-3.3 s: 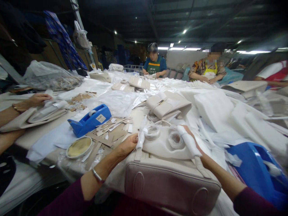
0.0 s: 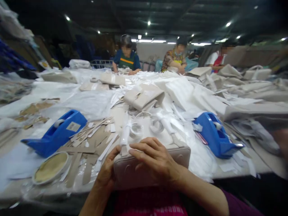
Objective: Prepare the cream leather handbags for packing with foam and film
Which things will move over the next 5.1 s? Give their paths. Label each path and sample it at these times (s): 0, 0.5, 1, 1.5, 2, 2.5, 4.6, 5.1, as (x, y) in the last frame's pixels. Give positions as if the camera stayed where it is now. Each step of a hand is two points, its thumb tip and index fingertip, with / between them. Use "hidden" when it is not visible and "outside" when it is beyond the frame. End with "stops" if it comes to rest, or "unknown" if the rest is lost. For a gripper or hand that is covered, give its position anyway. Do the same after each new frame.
cream leather handbag: (152, 154) (155, 150) (160, 152) (153, 155) (150, 155) (152, 155) hidden hidden
left hand: (125, 157)/(124, 151) (130, 145)/(128, 146) unknown
right hand: (142, 164)/(136, 154) (198, 148)/(188, 155) (181, 154)/(179, 139) (172, 148)/(174, 137) (165, 142)/(167, 143) (165, 140)/(171, 140) (115, 89)/(114, 90) (136, 75)/(135, 74)

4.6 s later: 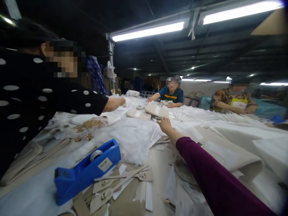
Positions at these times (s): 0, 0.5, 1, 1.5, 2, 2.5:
white foam strip: hidden (195, 123) (278, 214) hidden hidden hidden
right hand: (162, 124)/(159, 124) (215, 120)/(209, 118) unknown

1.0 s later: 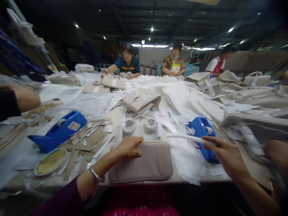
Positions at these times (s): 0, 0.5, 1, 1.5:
white foam strip: (145, 108) (172, 142) (160, 143) hidden

